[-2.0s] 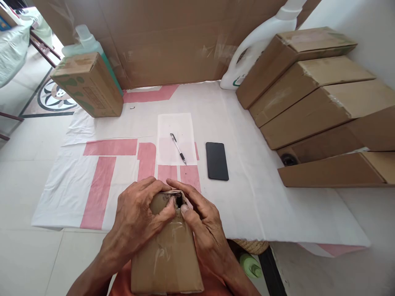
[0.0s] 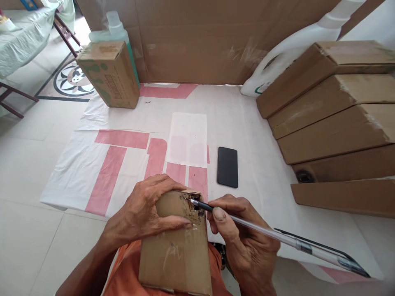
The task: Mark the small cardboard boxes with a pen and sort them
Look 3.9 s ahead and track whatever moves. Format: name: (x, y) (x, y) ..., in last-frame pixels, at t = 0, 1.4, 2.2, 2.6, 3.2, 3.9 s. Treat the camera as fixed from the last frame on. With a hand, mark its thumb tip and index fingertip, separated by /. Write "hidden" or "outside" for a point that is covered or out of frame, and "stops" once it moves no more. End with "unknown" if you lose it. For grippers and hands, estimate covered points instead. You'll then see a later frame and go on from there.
plain taped cardboard box with a corner hole: (176, 245) (175, 243) (176, 243) (170, 244) (161, 244) (173, 245)
black and clear pen: (278, 236) (202, 178) (208, 165) stops
black smartphone: (227, 167) (227, 167) (254, 185) (258, 254) (225, 253) (241, 189)
left hand: (192, 221)/(191, 192) (183, 212)/(186, 191) (188, 215)/(187, 192) (183, 211)/(183, 193) (181, 207)/(182, 194) (186, 213)/(185, 190)
right hand: (214, 208)/(209, 207) (207, 179)/(210, 179) (242, 198)/(229, 184) (304, 237)/(214, 240) (248, 227)/(191, 240) (266, 186)/(231, 186)

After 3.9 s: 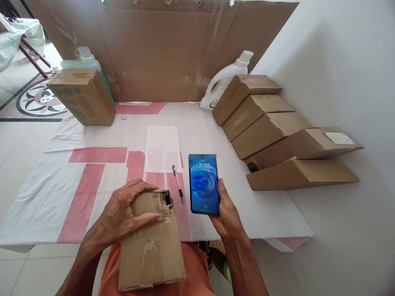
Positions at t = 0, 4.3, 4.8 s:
plain taped cardboard box with a corner hole: (151, 244) (259, 214) (259, 214)
left hand: (161, 212)/(159, 192) (165, 157)/(167, 154) (61, 105)/(66, 109)
right hand: (218, 178)/(198, 184) (206, 185)/(205, 182) (108, 123)/(113, 116)

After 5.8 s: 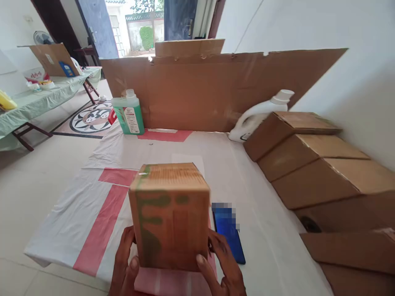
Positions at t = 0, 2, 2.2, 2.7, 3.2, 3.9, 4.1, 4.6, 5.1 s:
green-printed coconut cardboard box: (171, 218) (130, 239) (138, 279) outside (185, 284) (191, 271) (190, 264) (186, 258) (182, 279)
black and clear pen: (209, 225) (209, 225) (209, 225) (209, 225) (209, 225) (209, 225) (209, 225) (209, 225) (219, 219)
left hand: (134, 252)/(140, 228) (73, 236)/(108, 220) (83, 228)/(105, 198) (152, 198)/(161, 189) (148, 209)/(151, 201) (157, 203)/(160, 199) (159, 201)/(162, 199) (158, 204)/(160, 200) (163, 220)/(163, 206)
right hand: (199, 254)/(202, 226) (138, 257)/(135, 205) (153, 249)/(166, 204) (211, 231)/(211, 203) (185, 208)/(186, 200) (161, 201)/(167, 203) (162, 201)/(168, 201) (211, 203)/(209, 200) (216, 228)/(218, 234)

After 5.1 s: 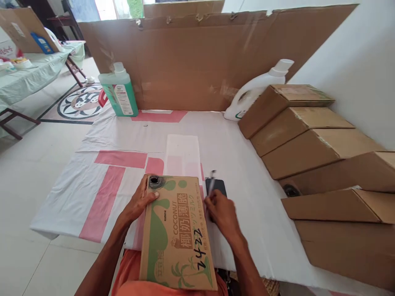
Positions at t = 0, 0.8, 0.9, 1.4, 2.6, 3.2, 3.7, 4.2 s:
green-printed coconut cardboard box: (176, 232) (179, 243) (178, 242) (178, 241) (177, 232) (178, 234) (183, 236) (180, 246)
black and clear pen: (210, 187) (201, 208) (198, 207) (201, 203) (192, 168) (188, 166) stops
black smartphone: (217, 189) (217, 189) (217, 189) (217, 189) (217, 189) (217, 200) (237, 210) (177, 217)
left hand: (159, 191)/(159, 180) (171, 200)/(169, 183) (172, 199)/(169, 184) (170, 200)/(169, 183) (159, 189)/(157, 180) (162, 190)/(161, 181) (169, 192)/(168, 181) (169, 191)/(169, 183)
right hand: (208, 195)/(209, 200) (179, 196)/(174, 191) (177, 196)/(171, 191) (179, 195)/(175, 195) (194, 177)/(197, 175) (210, 202)/(214, 202) (230, 214)/(216, 202) (192, 201)/(163, 216)

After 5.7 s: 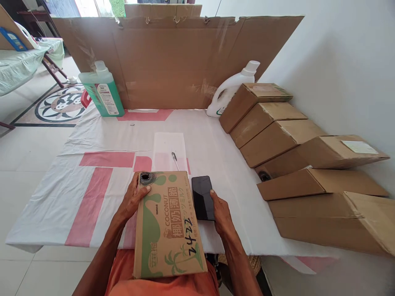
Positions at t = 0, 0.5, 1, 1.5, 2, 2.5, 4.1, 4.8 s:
plain taped cardboard box with a corner hole: (336, 223) (336, 223) (336, 223) (336, 223) (336, 223) (336, 223) (336, 223) (335, 209)
green-printed coconut cardboard box: (169, 224) (165, 223) (152, 222) (122, 183) (104, 148) (97, 118) (96, 105) (96, 105)
left hand: (151, 184)/(151, 178) (146, 181)/(149, 173) (125, 195)/(142, 198) (98, 210)/(111, 200) (109, 172)/(101, 170) (108, 138)/(86, 136) (327, 235)/(303, 201) (271, 216)/(249, 173)
right hand: (212, 188)/(217, 204) (209, 198)/(208, 203) (180, 226)/(181, 194) (146, 211)/(153, 179) unknown

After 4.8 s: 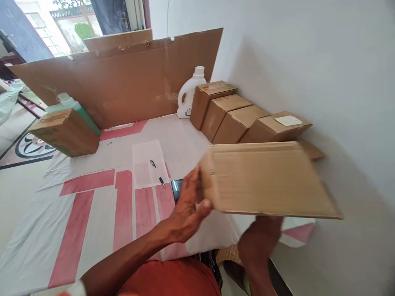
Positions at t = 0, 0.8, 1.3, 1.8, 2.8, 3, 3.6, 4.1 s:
plain taped cardboard box with a corner hole: (262, 181) (152, 194) (141, 205) (150, 202) (147, 217) (147, 222) (141, 234) (147, 227)
left hand: (209, 201)/(198, 167) (106, 210)/(116, 195) (94, 214)/(108, 205) (77, 226)/(101, 201) (119, 183)/(119, 171) (127, 182)/(128, 174) (129, 182)/(131, 180) (131, 180)/(130, 182)
right hand: (242, 208)/(239, 192) (150, 206)/(156, 195) (147, 212)/(147, 199) (144, 191)/(147, 178) (131, 184)/(122, 176) (133, 183)/(125, 174) (134, 183)/(125, 174) (156, 175)/(159, 174)

